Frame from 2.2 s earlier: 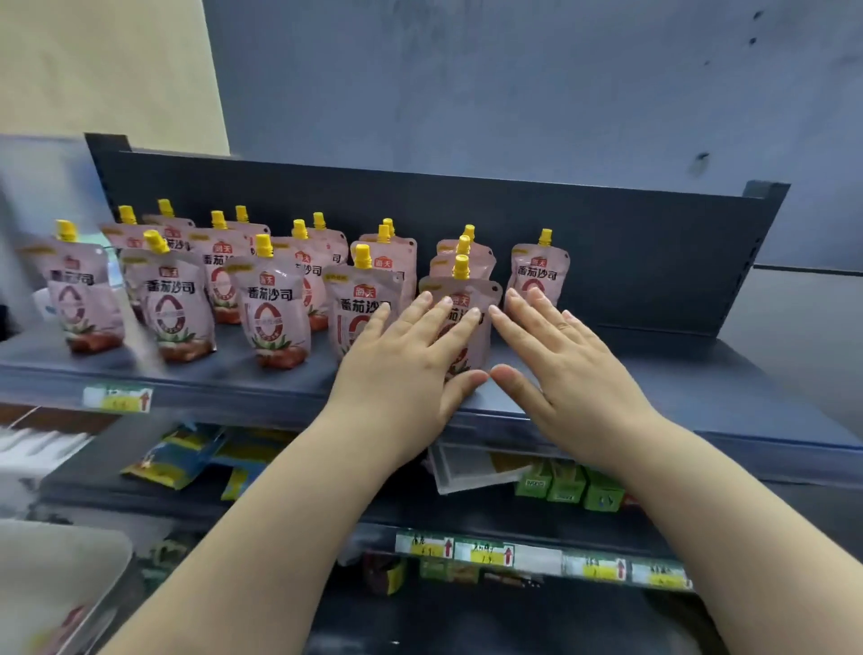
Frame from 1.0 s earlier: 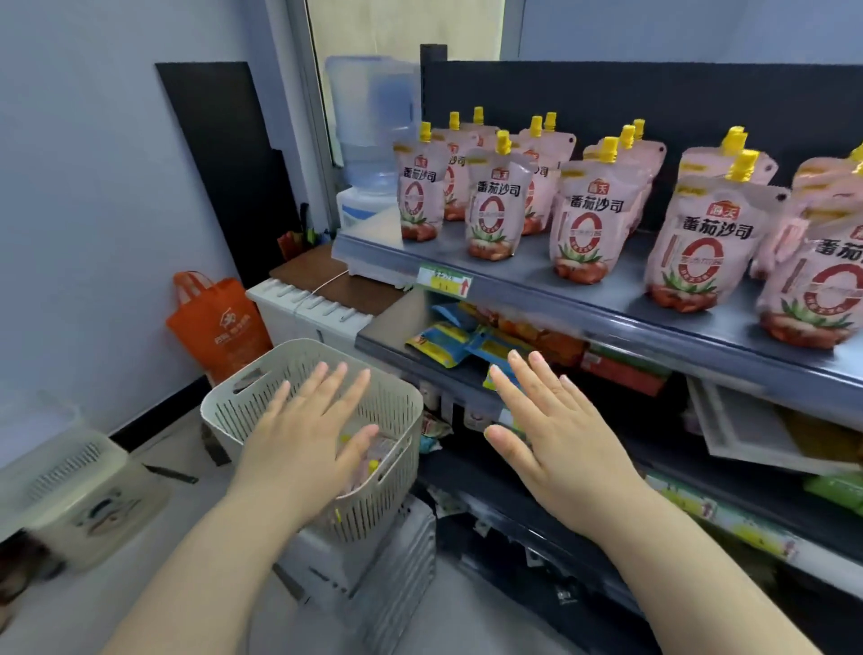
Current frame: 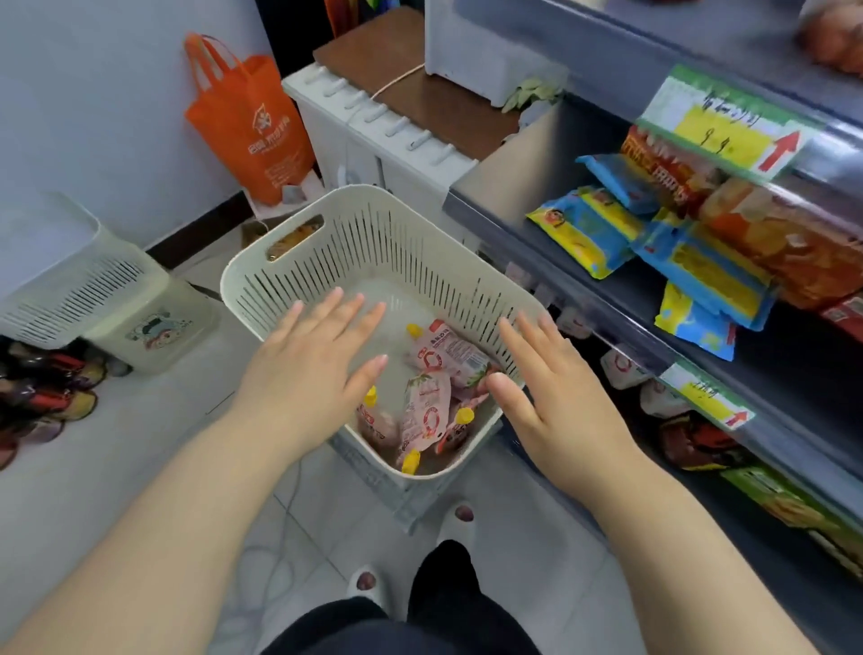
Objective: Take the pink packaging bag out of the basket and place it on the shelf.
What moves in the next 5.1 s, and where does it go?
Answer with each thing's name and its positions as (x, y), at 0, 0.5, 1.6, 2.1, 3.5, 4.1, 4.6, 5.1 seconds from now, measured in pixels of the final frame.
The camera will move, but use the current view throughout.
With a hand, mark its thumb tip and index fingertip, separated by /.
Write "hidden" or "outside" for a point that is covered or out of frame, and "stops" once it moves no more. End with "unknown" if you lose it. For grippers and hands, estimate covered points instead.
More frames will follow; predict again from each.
pink ketchup pouch with yellow cap: (378, 425) (378, 425) (372, 306) (367, 302) (391, 301) (381, 292) (364, 237) (416, 90)
pink ketchup pouch with yellow cap: (425, 412) (425, 412) (417, 404) (408, 360) (424, 330) (421, 328) (427, 296) (605, 196)
left hand: (387, 344)/(381, 283) (358, 374)/(395, 362) (374, 283)/(378, 290) (363, 284)/(363, 289) (412, 304)/(422, 291) (399, 284)/(396, 281) (386, 226)/(391, 221) (488, 43)/(488, 45)
right hand: (494, 372)/(499, 306) (431, 334)/(441, 286) (422, 452)/(411, 423) (430, 349)/(417, 348) (433, 312)/(441, 310) (437, 308)/(437, 311) (443, 258)/(440, 271) (676, 93)/(679, 80)

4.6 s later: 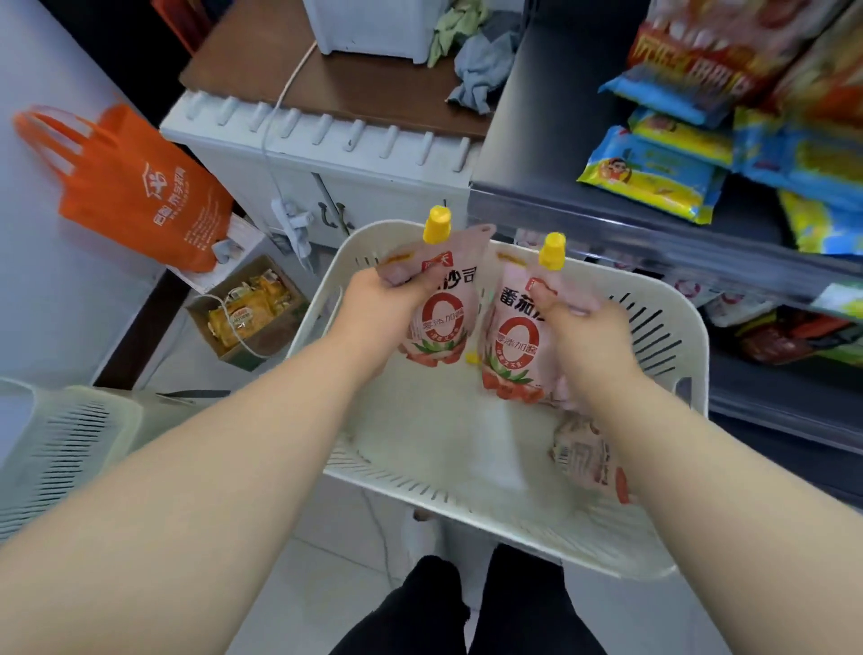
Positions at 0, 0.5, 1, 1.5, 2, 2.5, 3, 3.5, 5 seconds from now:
pink ketchup pouch with yellow cap: (440, 300) (794, 88) hidden hidden hidden hidden hidden hidden hidden
pink ketchup pouch with yellow cap: (526, 331) outside hidden hidden hidden hidden hidden hidden hidden
left hand: (442, 268)/(444, 258) outside unknown

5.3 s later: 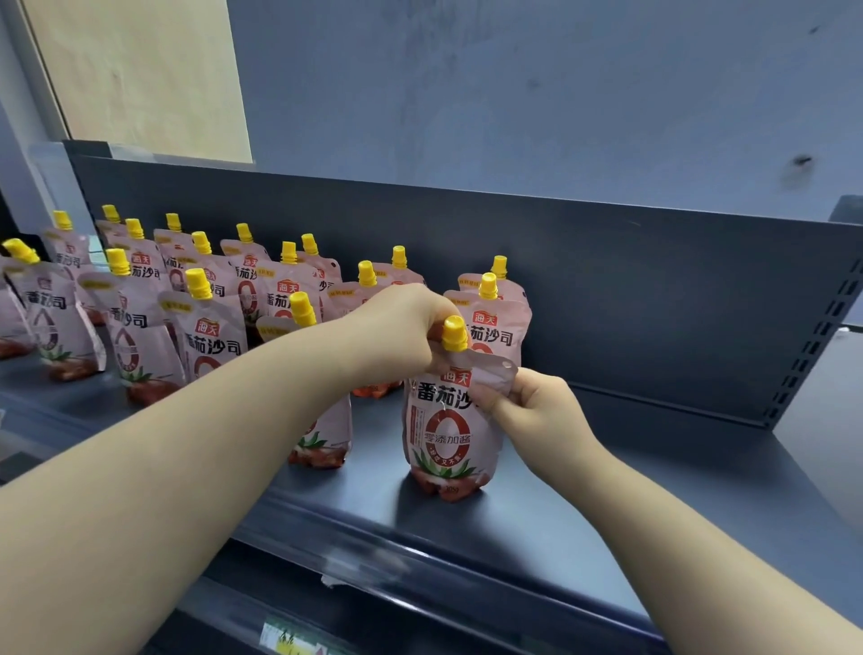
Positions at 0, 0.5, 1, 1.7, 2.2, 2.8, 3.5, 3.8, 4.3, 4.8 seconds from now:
pink ketchup pouch with yellow cap: (452, 423) (486, 406) stops
left hand: (439, 359)/(459, 349) (398, 320)/(423, 254) outside outside outside outside outside outside outside outside
right hand: (471, 381)/(472, 394) (447, 290)/(469, 229) outside outside outside outside outside outside outside outside

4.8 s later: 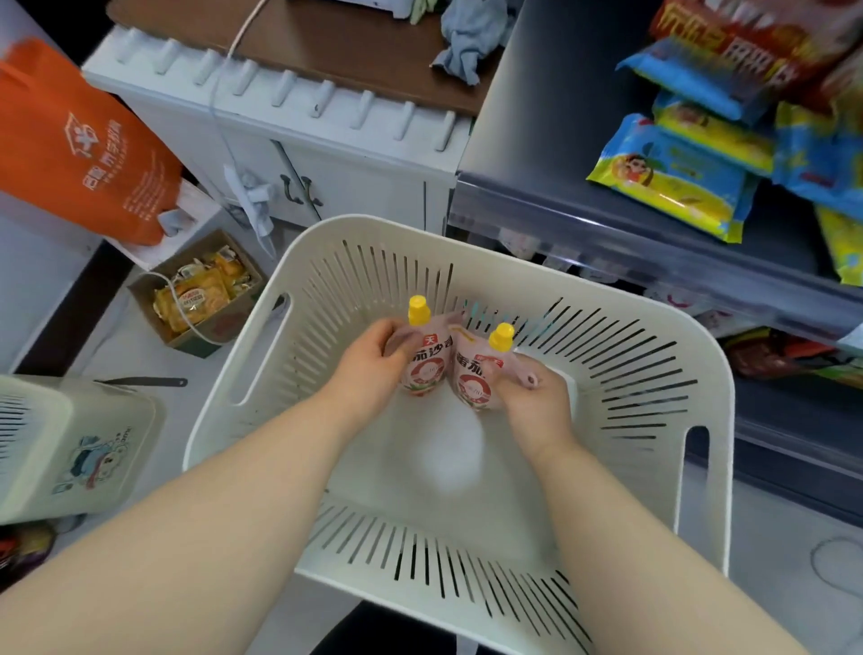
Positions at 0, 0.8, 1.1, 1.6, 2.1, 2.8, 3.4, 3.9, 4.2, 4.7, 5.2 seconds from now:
pink ketchup pouch with yellow cap: (425, 358) (554, 355) hidden hidden hidden hidden hidden hidden hidden hidden hidden
pink ketchup pouch with yellow cap: (485, 374) (692, 398) hidden hidden hidden hidden hidden hidden hidden hidden hidden
left hand: (420, 336)/(422, 336) (591, 255)/(629, 241) unknown
right hand: (489, 364)/(487, 358) (777, 305)/(760, 315) unknown

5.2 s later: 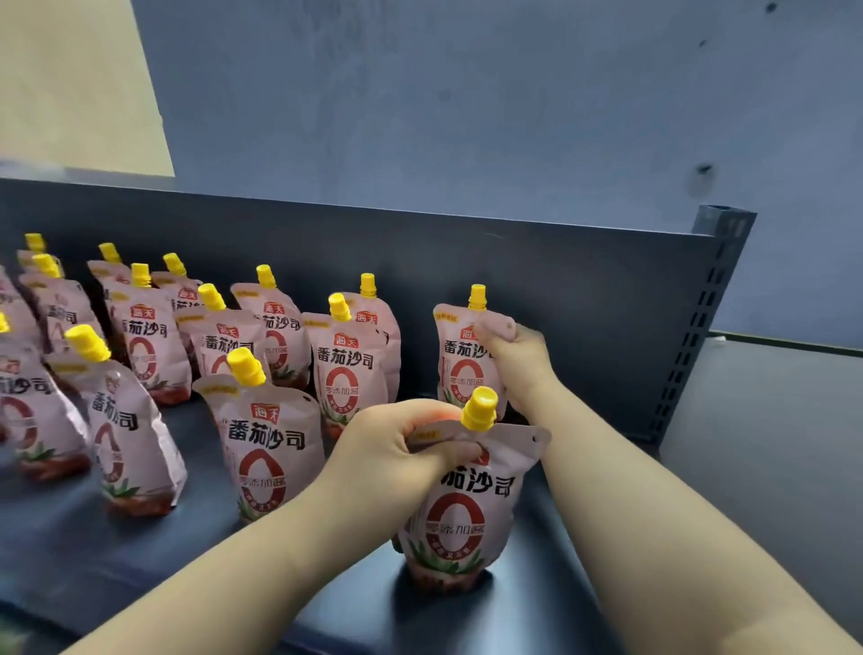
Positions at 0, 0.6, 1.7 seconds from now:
pink ketchup pouch with yellow cap: (460, 502) (460, 424) (459, 411)
pink ketchup pouch with yellow cap: (471, 359) (490, 337) (484, 330)
left hand: (482, 446)/(500, 424) (449, 360)/(463, 344) (454, 337)/(464, 292)
right hand: (475, 322)/(471, 328) (489, 351)/(485, 357) (527, 320)/(533, 284)

